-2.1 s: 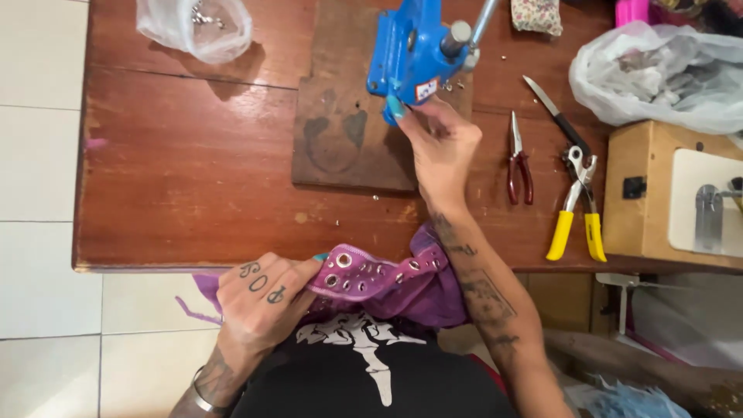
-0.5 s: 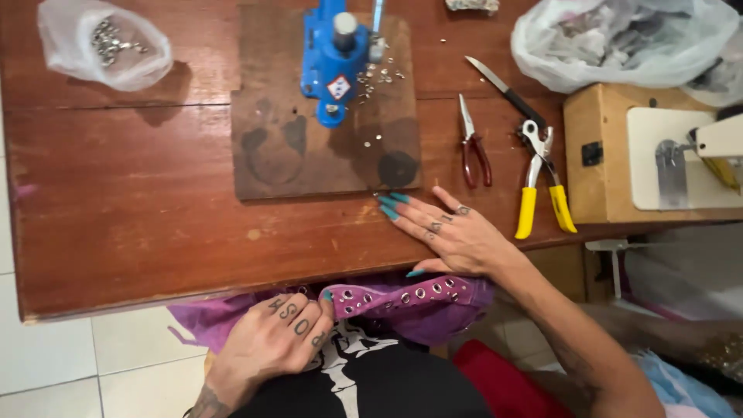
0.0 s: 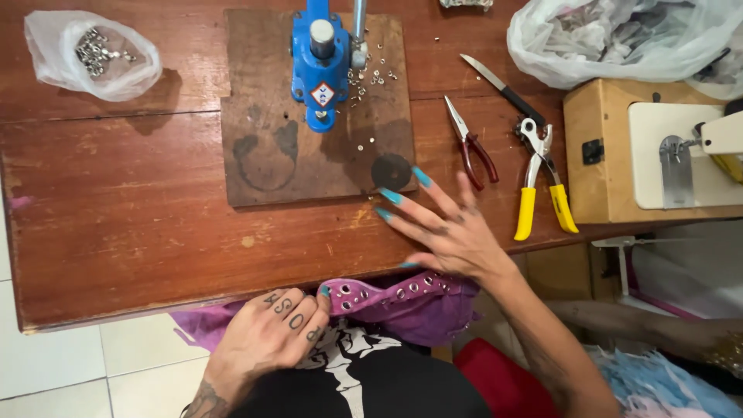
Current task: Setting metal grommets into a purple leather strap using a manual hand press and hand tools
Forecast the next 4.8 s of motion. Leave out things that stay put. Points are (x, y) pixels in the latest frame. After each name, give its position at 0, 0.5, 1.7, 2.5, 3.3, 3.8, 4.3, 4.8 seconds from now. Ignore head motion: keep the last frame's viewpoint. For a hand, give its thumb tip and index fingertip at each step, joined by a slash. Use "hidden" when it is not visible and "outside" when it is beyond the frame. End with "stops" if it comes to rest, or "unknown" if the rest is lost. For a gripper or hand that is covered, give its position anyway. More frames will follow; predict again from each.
purple garment with grommet strap: (371, 302) (368, 302) (361, 288) (352, 276) (342, 273) (345, 262) (344, 269) (344, 269)
left hand: (316, 298)/(324, 296) (319, 303)/(328, 297) (323, 267)/(327, 271) (320, 312)/(324, 284) (245, 276)/(253, 275) (233, 226)/(213, 222) (289, 278)/(292, 283) (335, 238)/(345, 224)
right hand: (403, 263)/(383, 214) (435, 240)/(428, 196) (436, 155)/(435, 132) (422, 244)/(428, 244) (418, 210)/(419, 208) (408, 209)/(423, 197) (488, 162)/(510, 160) (364, 230)/(374, 222)

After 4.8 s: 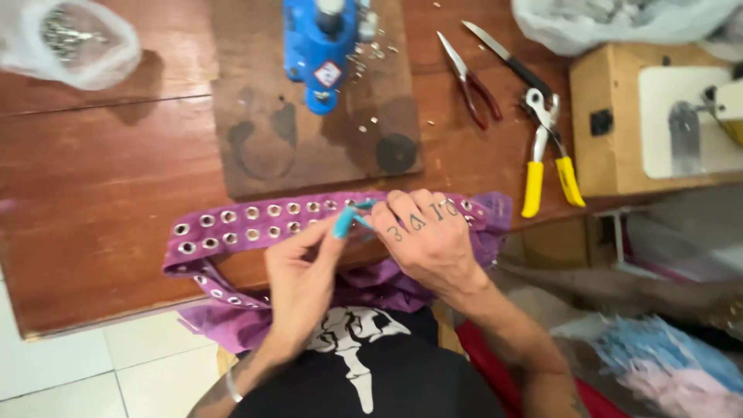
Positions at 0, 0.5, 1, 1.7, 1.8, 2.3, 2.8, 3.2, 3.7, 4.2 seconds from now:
red-handled needle-nose pliers: (468, 79) (468, 79) (468, 79) (472, 63) (491, 70) (357, 199) (358, 206) (426, 198) (380, 174) (337, 190)
small silver grommet: hidden hidden hidden (276, 179) (271, 180) (305, 177) (314, 182) (380, 191) (350, 187) hidden
left hand: (342, 228)/(352, 213) (334, 210)/(340, 182) (326, 204)/(328, 196) (249, 190)/(258, 170) (246, 191)/(255, 173) (277, 186)/(286, 168) (287, 191)/(297, 173) (280, 220)/(272, 207) (285, 250)/(275, 234) (260, 247)/(259, 225)
right hand: (373, 219)/(382, 209) (355, 186)/(347, 217) (361, 186)/(319, 215) (465, 69)/(483, 87) (479, 90)/(485, 97) (367, 211)/(386, 206) (369, 218)/(395, 217) (428, 202)/(458, 196) (398, 177)/(406, 158) (352, 179)/(359, 168)

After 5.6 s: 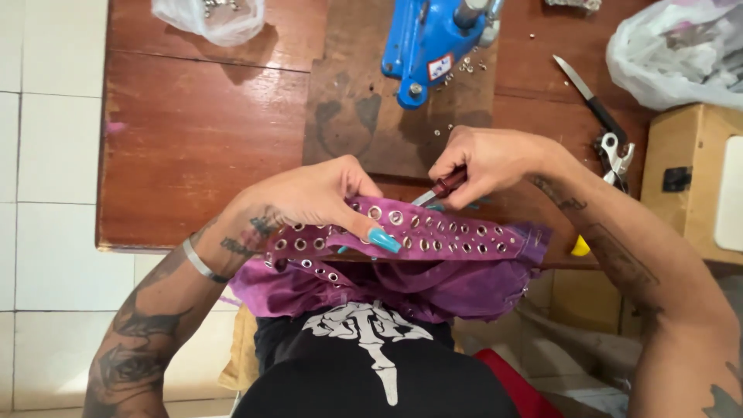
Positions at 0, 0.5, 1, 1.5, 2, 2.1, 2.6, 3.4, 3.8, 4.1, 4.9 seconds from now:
purple garment with grommet strap: (395, 258) (416, 247) (425, 237) (400, 232) (396, 236) (395, 245) (306, 260) (303, 265) (307, 267) (308, 265) (389, 264)
red-handled needle-nose pliers: (441, 188) (476, 175) (549, 144) (543, 136) stops
left hand: (391, 254)/(385, 246) (391, 241)/(387, 234) (383, 182)/(357, 194) (386, 193)/(373, 195) (407, 217)/(400, 223) (412, 232)/(398, 239) (420, 241)/(399, 253) (432, 253)/(408, 260) (430, 253)/(415, 268) (426, 254)/(406, 269) (426, 265)/(416, 261)
right hand: (440, 206)/(470, 184) (487, 183)/(518, 169) (546, 153)/(572, 159) (446, 118)/(464, 110) (456, 182)/(451, 179) (444, 216)/(440, 209) (439, 251)/(442, 243) (443, 254)/(446, 246) (441, 265)/(437, 249) (443, 258)/(438, 248) (474, 208)/(430, 189)

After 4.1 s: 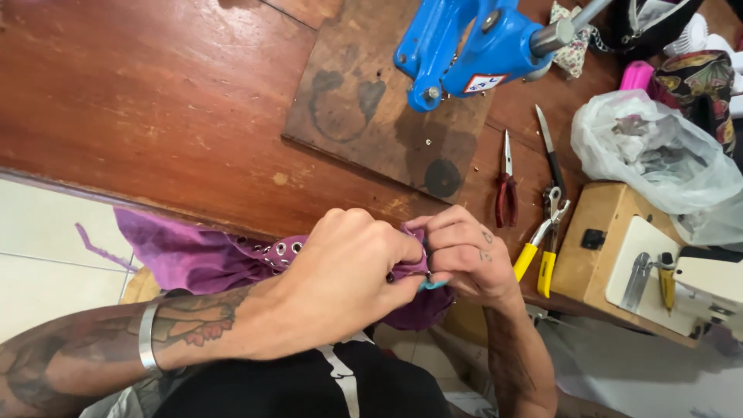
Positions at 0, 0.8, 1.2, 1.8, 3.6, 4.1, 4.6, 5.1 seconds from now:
purple garment with grommet strap: (284, 258) (373, 273) (380, 231) (366, 222) (385, 239) (371, 236) (376, 240) (386, 240)
metal lever of the blue hand press: (590, 12) (590, 12) (590, 12) (590, 12) (639, 94) (526, 182) (627, 34) (627, 34)
left hand: (417, 273)/(393, 284) (430, 289)/(418, 282) (415, 126)/(411, 133) (420, 79)/(414, 58) (456, 108)/(465, 86) (446, 111)/(455, 83) (402, 122)/(429, 32) (392, 84)/(413, 70)
right hand: (442, 284)/(430, 269) (507, 247)/(446, 209) (485, 145)/(479, 164) (460, 108)/(466, 116) outside outside/(437, 350) outside (492, 112)/(481, 109)

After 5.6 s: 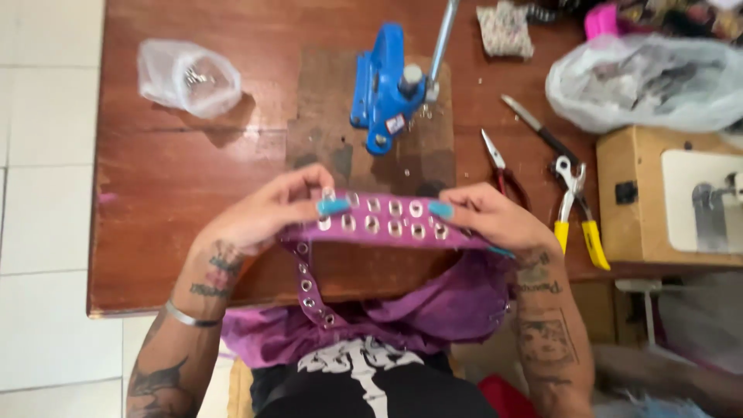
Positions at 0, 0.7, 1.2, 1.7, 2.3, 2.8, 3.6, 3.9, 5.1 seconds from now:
purple garment with grommet strap: (389, 279) (396, 287) (396, 287) (396, 287) (396, 287) (396, 287) (387, 287) (374, 281) (353, 284)
red-handled needle-nose pliers: (502, 171) (502, 171) (506, 164) (525, 178) (449, 204) (444, 227) (470, 208) (416, 195) (431, 205)
small silver grommet: hidden hidden hidden hidden (398, 182) (396, 185) (410, 209) (369, 227) hidden
left hand: (336, 205)/(337, 198) (409, 168)/(399, 173) (404, 165)/(406, 157) (412, 157)/(413, 170) (384, 175)/(402, 185) (382, 175)/(399, 183) (357, 243)/(350, 250) (340, 242)/(329, 253) (317, 237)/(299, 235)
right hand: (432, 206)/(448, 225) (523, 184)/(546, 185) (501, 169)/(536, 171) (509, 185)/(525, 199) (469, 210)/(480, 216) (444, 240)/(454, 239) (476, 220)/(502, 205) (428, 193)/(444, 185) (424, 215)/(437, 207)

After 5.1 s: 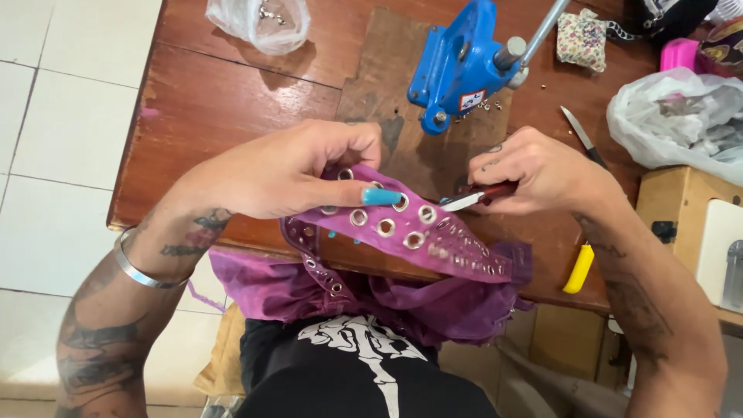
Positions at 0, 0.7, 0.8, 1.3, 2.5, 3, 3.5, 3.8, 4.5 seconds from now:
purple garment with grommet strap: (377, 258) (395, 270) (393, 274) (405, 285) (384, 275) (384, 278) (388, 275) stops
red-handled needle-nose pliers: (478, 196) (479, 219) (476, 226) (463, 221) (561, 210) (561, 210) (561, 210) (561, 210) hidden
left hand: (376, 193)/(359, 187) (416, 255)/(430, 258) (411, 261)/(419, 266) (457, 279)/(451, 279) (330, 201)/(324, 207) (334, 218)/(324, 223) (347, 220)/(334, 227) (345, 223)/(329, 237) (355, 225)/(342, 237)
right hand: (474, 203)/(490, 197) (465, 234)/(486, 228) (471, 234)/(486, 224) (458, 251)/(447, 240) (592, 165)/(608, 175) (572, 75)/(575, 89) (522, 76)/(531, 74) (514, 78)/(507, 71) (514, 72)/(530, 96)

